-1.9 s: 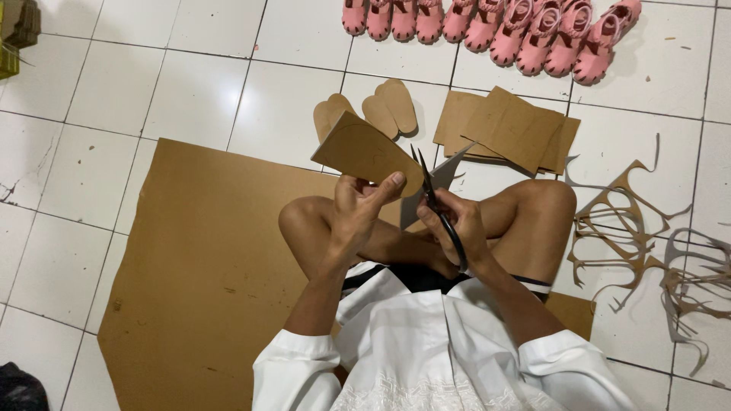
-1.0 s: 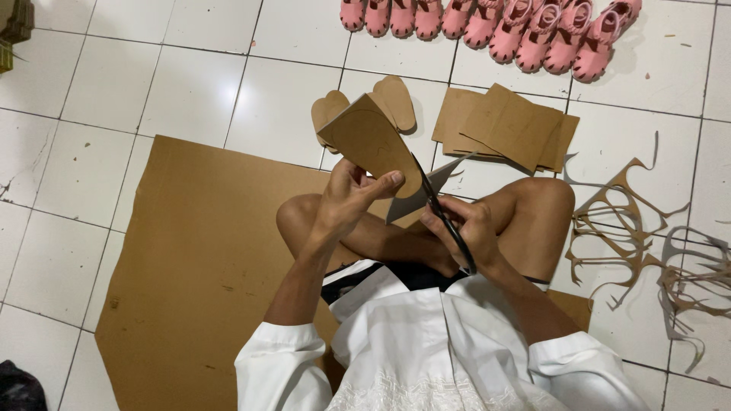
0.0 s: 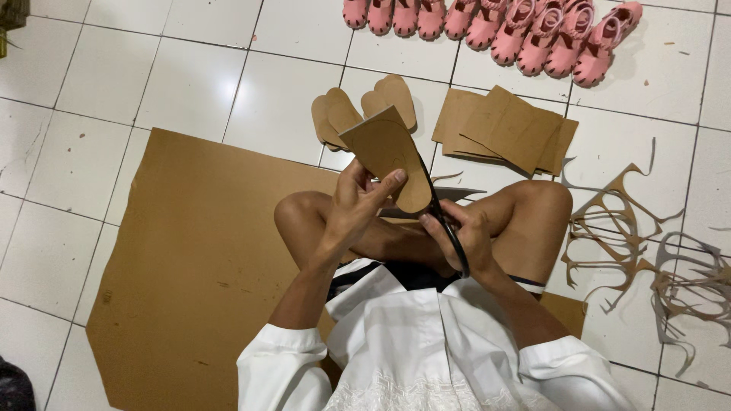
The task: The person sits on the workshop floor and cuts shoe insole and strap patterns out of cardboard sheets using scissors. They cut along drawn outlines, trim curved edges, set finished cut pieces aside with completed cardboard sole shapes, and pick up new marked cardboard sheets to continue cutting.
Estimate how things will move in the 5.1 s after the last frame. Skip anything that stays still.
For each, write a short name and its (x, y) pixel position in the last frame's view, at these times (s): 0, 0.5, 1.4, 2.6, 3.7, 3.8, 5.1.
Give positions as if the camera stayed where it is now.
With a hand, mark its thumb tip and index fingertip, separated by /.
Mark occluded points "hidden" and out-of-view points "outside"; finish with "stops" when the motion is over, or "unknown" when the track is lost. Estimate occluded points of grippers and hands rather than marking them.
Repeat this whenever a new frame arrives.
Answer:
black scissors: (440, 213) (445, 216) (446, 212) (447, 214) (448, 220) (448, 220) (420, 183)
cardboard insole piece: (389, 156) (403, 174) (413, 188) (415, 202) (410, 217) (410, 217) (378, 173)
left hand: (400, 172)/(398, 160) (402, 175)/(399, 154) (406, 177)/(403, 164) (414, 188)/(413, 171) (415, 201)/(417, 188) (415, 201)/(417, 188) (398, 163)/(368, 133)
right hand: (425, 218)/(429, 218) (429, 218)/(426, 204) (436, 213)/(428, 199) (438, 220)/(437, 211) (435, 228)/(435, 217) (435, 229)/(434, 217) (404, 183)/(411, 190)

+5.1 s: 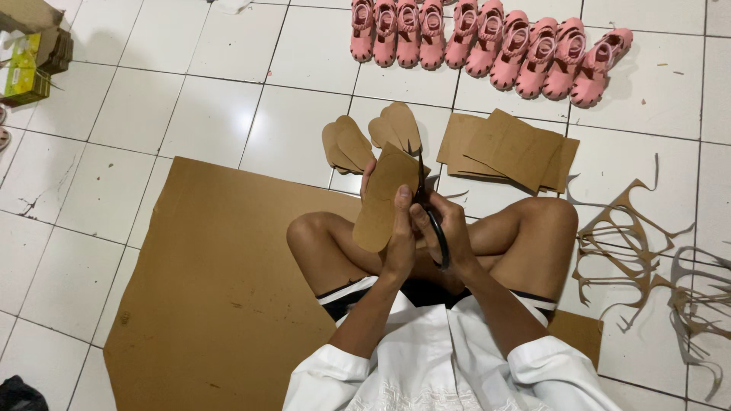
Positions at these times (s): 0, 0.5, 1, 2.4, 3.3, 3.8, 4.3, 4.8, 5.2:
black scissors: (426, 205) (432, 213) (437, 214) (436, 222) (434, 219) (435, 224) (440, 232) (441, 235) (443, 238)
left hand: (404, 187)/(374, 160) (402, 193)/(379, 162) (408, 197)/(389, 163) (399, 200)/(397, 202) (399, 199)/(402, 195) (396, 201)/(399, 196) stops
right hand: (410, 206)/(417, 213) (417, 213)/(418, 215) (420, 215)/(426, 222) (420, 222)/(423, 230) (419, 218)/(419, 221) (419, 227)/(419, 225) (423, 235)/(424, 236) (425, 240)/(431, 241) (428, 242)/(432, 241)

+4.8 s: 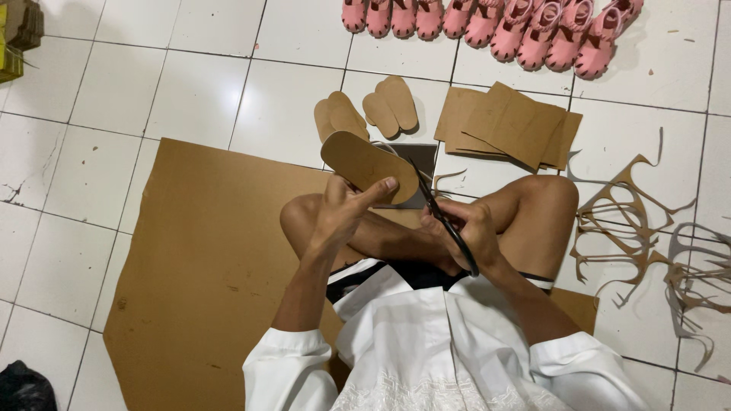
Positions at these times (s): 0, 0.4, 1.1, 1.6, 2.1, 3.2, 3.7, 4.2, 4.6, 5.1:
black scissors: (439, 213) (441, 217) (458, 197) (451, 199) (466, 197) (463, 200) (464, 230) (466, 241) stops
cardboard insole piece: (369, 167) (370, 167) (363, 168) (402, 197) (398, 190) (428, 236) (424, 239) (425, 246) stops
left hand: (392, 183)/(391, 174) (392, 185)/(393, 173) (386, 176)/(381, 164) (373, 185)/(365, 164) (384, 186)/(367, 176) (415, 222)/(416, 196) (407, 223)/(402, 203) (410, 234)/(407, 214) stops
right hand: (422, 219)/(428, 220) (426, 221)/(430, 220) (438, 203)/(439, 201) (419, 214)/(425, 199) (442, 201)/(442, 185) (434, 202)/(447, 171) (467, 242)/(469, 215) (470, 250)/(474, 227) (473, 256)/(476, 233) (465, 255)/(476, 231)

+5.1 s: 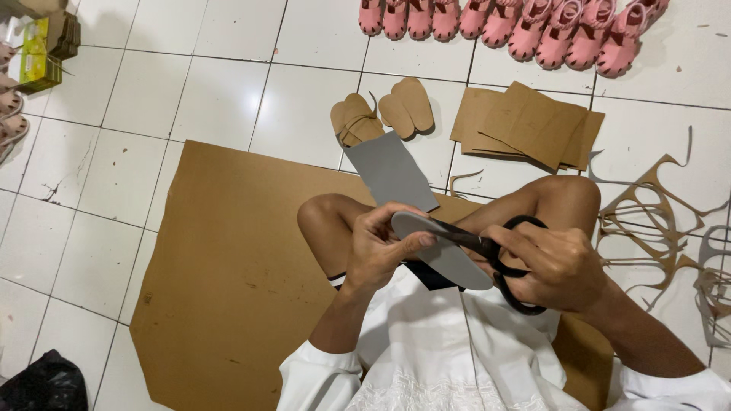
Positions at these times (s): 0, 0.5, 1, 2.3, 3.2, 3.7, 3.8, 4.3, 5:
black scissors: (482, 245) (484, 248) (486, 251) (514, 237) (455, 231) (497, 257) (500, 258) (484, 248) (479, 220)
cardboard insole piece: (441, 249) (444, 252) (445, 255) (437, 242) (419, 192) (395, 107) (396, 117) (396, 117) (397, 154)
left hand: (426, 239)/(423, 218) (428, 241)/(426, 220) (429, 243)/(427, 224) (429, 234)/(428, 213) (423, 204)/(417, 186) (386, 112)/(366, 106) (367, 133)/(336, 133) (367, 152)/(359, 154) (363, 171)/(359, 165)
right hand: (482, 257)/(493, 233) (486, 261)/(496, 238) (485, 266)/(498, 238) (491, 252)/(504, 218) (452, 232)/(456, 218) (475, 257)/(484, 247) (477, 258)/(487, 247) (463, 249)/(470, 239) (465, 202)/(464, 207)

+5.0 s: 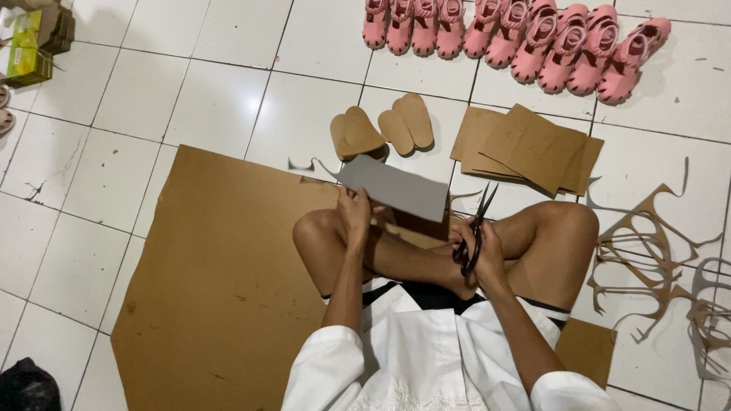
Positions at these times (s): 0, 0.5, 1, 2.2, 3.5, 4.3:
black scissors: (474, 232) (613, 240) (589, 231) (557, 196) (458, 226) (455, 221)
cardboard insole piece: (395, 162) (394, 187) (403, 143) (398, 123) stops
marked cardboard sheet with grey back: (395, 190) (562, 178) (518, 190) (503, 148) (462, 120) (452, 128)
left hand: (360, 178)/(356, 172) (408, 189)/(386, 178) (407, 141)/(407, 135) (399, 166)/(414, 168) (405, 158)/(399, 144) (407, 165)/(402, 144)
right hand: (461, 213)/(460, 218) (596, 223)/(607, 207) (564, 218)/(573, 200) (524, 184)/(552, 183) (444, 232)/(448, 209) (442, 226)/(447, 220)

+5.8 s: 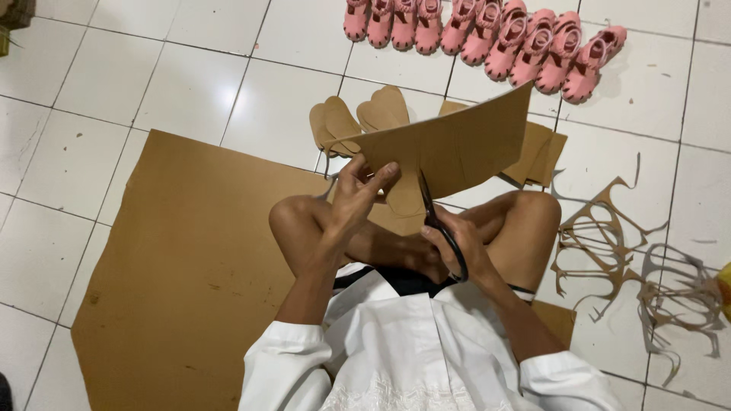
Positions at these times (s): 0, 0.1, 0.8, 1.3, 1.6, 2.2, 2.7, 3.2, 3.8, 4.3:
marked cardboard sheet with grey back: (445, 148) (444, 147) (456, 150) (457, 150) (456, 156) (460, 165) (462, 176) (460, 183) (461, 190) (461, 194)
left hand: (395, 165)/(391, 152) (394, 167)/(391, 153) (402, 179)/(401, 164) (406, 175)/(401, 160) (405, 171)/(400, 167) (406, 176)/(400, 174) (407, 185)/(404, 179) (413, 195)/(411, 189) (412, 193)/(411, 184) (417, 200)/(415, 191)
right hand: (425, 227)/(422, 208) (424, 226)/(423, 210) (427, 221)/(424, 216) (431, 222)/(426, 209) (429, 220)/(424, 214) (430, 226)/(429, 218) (423, 222)/(426, 220) (429, 219)/(426, 211) (431, 224)/(436, 226) (433, 224)/(437, 223)

